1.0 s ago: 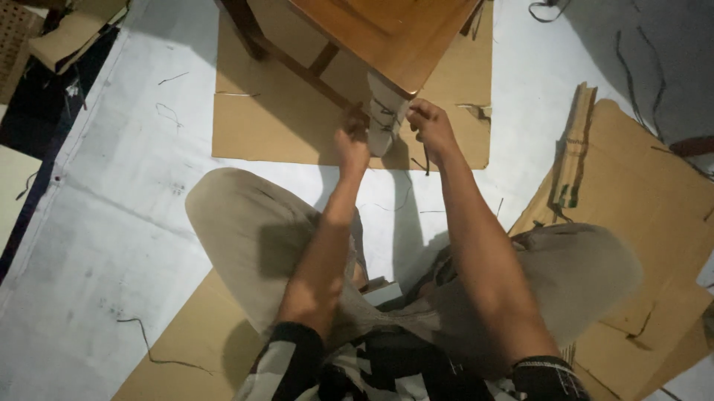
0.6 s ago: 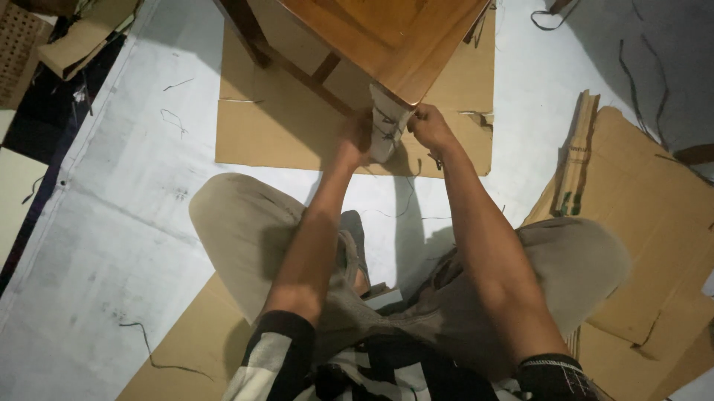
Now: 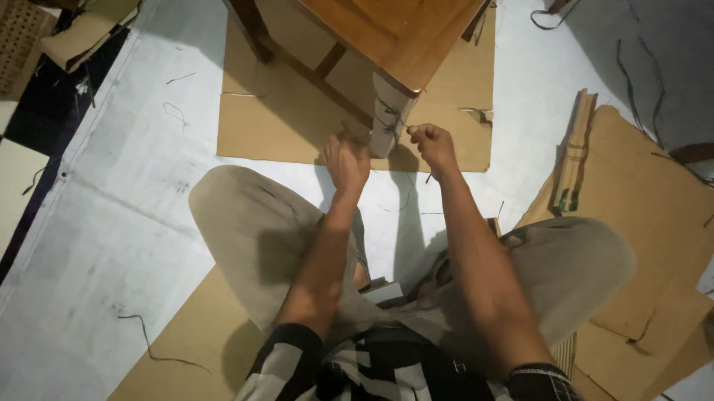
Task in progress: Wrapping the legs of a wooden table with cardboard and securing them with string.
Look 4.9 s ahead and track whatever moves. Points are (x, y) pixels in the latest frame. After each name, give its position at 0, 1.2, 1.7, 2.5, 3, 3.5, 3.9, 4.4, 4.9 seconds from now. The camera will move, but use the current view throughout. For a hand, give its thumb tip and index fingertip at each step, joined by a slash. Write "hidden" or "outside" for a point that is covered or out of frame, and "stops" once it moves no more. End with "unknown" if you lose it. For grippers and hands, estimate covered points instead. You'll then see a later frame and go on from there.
thin dark string: (404, 127) (390, 156) (389, 162) (389, 164) (385, 155) (386, 152) stops
left hand: (367, 149)/(354, 151) (388, 151)/(387, 154) (387, 154)/(387, 159) (391, 161)/(386, 161) (382, 164)/(383, 155) (380, 151)/(382, 153) (382, 148)/(383, 150) (383, 144)/(380, 147) (388, 156)/(383, 153)
right hand: (413, 130)/(411, 134) (392, 151)/(392, 151) (390, 156)/(392, 154) (383, 153)/(386, 152) (391, 154)/(390, 149) stops

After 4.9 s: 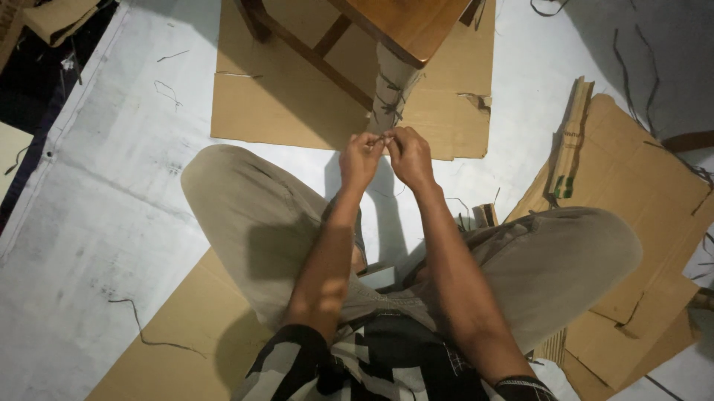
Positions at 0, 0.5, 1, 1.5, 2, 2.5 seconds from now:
thin dark string: (383, 137) (384, 134) (388, 125) (390, 123) (391, 129) (388, 131)
left hand: (384, 144)/(379, 141) (375, 139)/(375, 141) (368, 139)/(368, 142) (364, 139)/(364, 143) (372, 150)/(381, 144) (376, 147)/(383, 144)
right hand: (387, 142)/(385, 138) (395, 142)/(394, 135) (408, 132)/(408, 130) (411, 128)/(412, 128) (401, 138)/(400, 132) (394, 141)/(389, 132)

